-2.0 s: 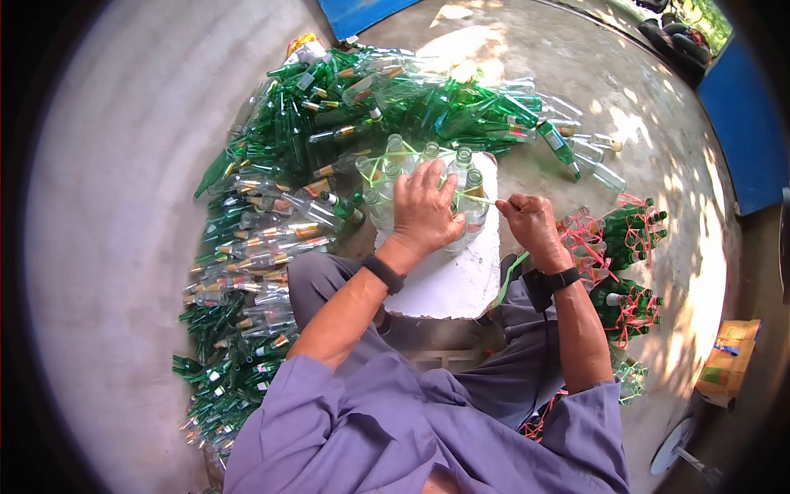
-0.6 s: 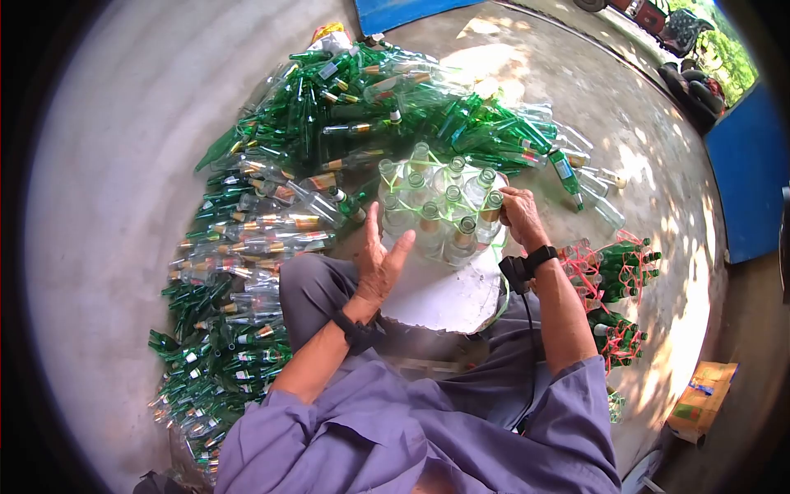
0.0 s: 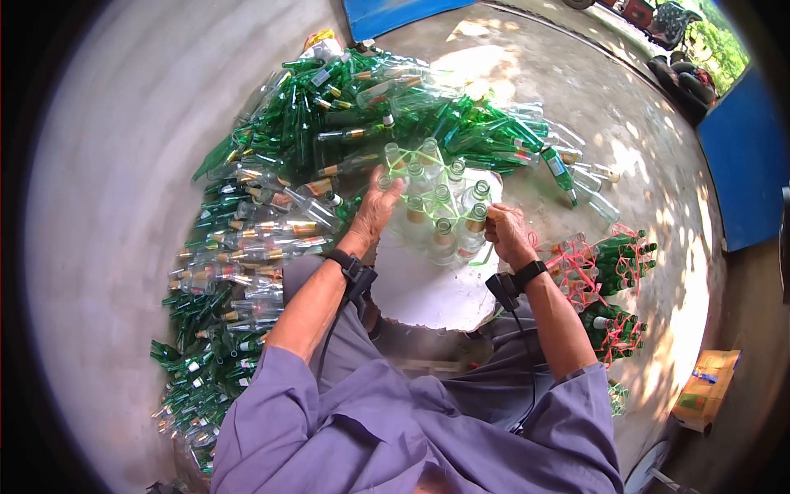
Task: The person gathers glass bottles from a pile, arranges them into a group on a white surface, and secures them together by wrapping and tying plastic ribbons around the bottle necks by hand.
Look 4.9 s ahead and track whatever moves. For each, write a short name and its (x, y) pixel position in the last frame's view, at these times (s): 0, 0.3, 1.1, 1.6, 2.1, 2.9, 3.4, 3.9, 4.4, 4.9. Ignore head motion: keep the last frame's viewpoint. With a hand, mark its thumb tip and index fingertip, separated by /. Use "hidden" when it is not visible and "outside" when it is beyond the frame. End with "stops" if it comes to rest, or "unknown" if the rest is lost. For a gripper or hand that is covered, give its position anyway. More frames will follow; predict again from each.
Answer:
light green plastic ribbon: (486, 219) (486, 218) (481, 204) (479, 206) (481, 203) (466, 197) (463, 197) (476, 199) (488, 208) (497, 202)
left hand: (400, 179)/(385, 167) (404, 188)/(392, 164) (466, 208)/(469, 207) (465, 209)/(467, 205) (466, 207)/(469, 200) (433, 190)/(432, 187) (424, 186)/(428, 183) (428, 192)/(434, 189) (488, 223)/(486, 201) (489, 220)/(488, 201)
right hand: (483, 208)/(490, 215) (484, 208)/(494, 215) (480, 210)/(486, 215) (479, 209)/(484, 216) (478, 209)/(484, 224) (482, 205)/(483, 215) (481, 204)/(478, 213) (493, 209)/(493, 217) (493, 210)/(497, 216) (502, 203)/(511, 212)

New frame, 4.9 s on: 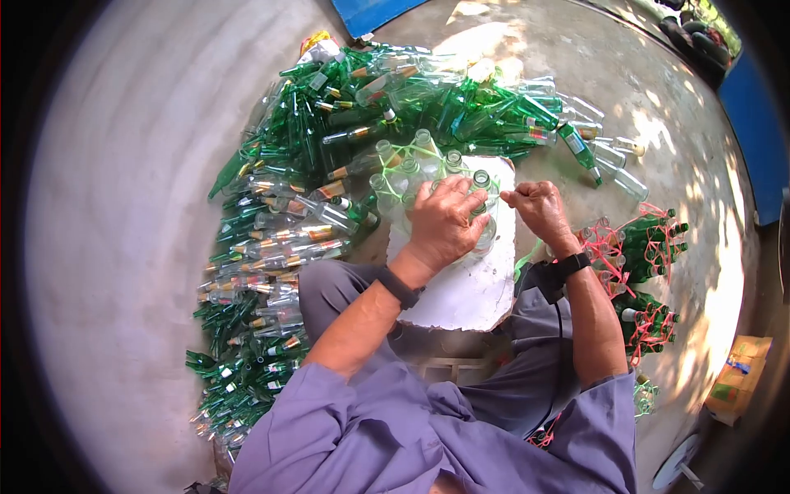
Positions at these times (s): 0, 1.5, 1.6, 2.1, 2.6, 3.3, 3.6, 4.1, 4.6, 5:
light green plastic ribbon: (499, 195) (476, 166) (476, 165) (478, 168) (477, 176) (450, 225) (456, 219) (472, 211) (482, 227) (476, 244)
left hand: (486, 218)/(483, 197) (481, 220)/(471, 195) (478, 222)/(471, 196) (442, 258)/(393, 215) (442, 238)/(400, 200) (404, 204)/(404, 172) (371, 205)/(365, 184) (466, 223)/(464, 214) (470, 223)/(467, 222) (473, 223)/(467, 223)
right hand: (503, 196)/(515, 204) (470, 168)/(474, 176) (473, 163)/(475, 175) (476, 164)/(476, 167) (477, 173)/(483, 186) (457, 223)/(460, 228) (464, 213)/(473, 222) (479, 205)/(483, 218) (491, 236)/(482, 235) (478, 265)/(474, 247)

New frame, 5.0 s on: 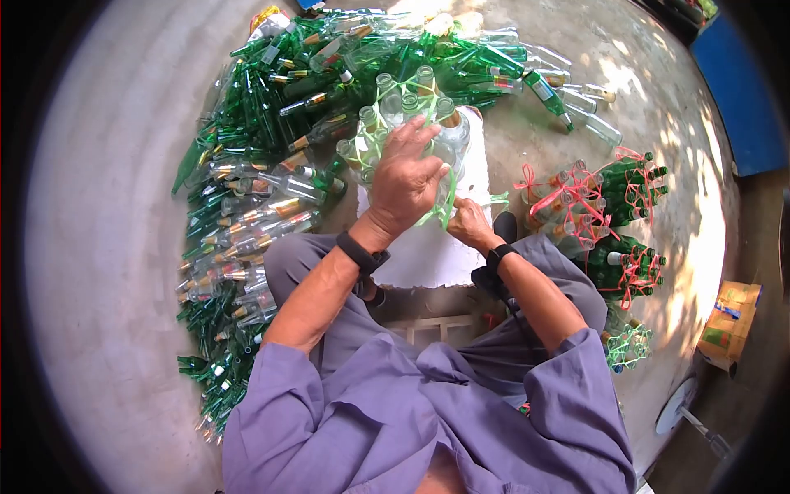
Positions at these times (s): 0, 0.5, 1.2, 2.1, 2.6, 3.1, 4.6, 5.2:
light green plastic ribbon: (449, 194) (447, 198) (458, 180) (459, 183) (454, 174) (441, 176) (426, 170) (414, 173)
left hand: (444, 170)/(437, 170) (443, 166)/(444, 162) (437, 167)/(438, 165) (438, 165)/(430, 167) (435, 168)/(428, 168) (432, 167)/(427, 168) (411, 175)/(409, 128) (400, 182)/(420, 126)
right hand: (454, 217)/(447, 199) (424, 226)/(434, 222) (447, 198)/(455, 172) (440, 193)/(440, 181) (449, 191)/(449, 195) (438, 174)/(438, 187) (429, 165)/(433, 178) (421, 185)/(412, 180)

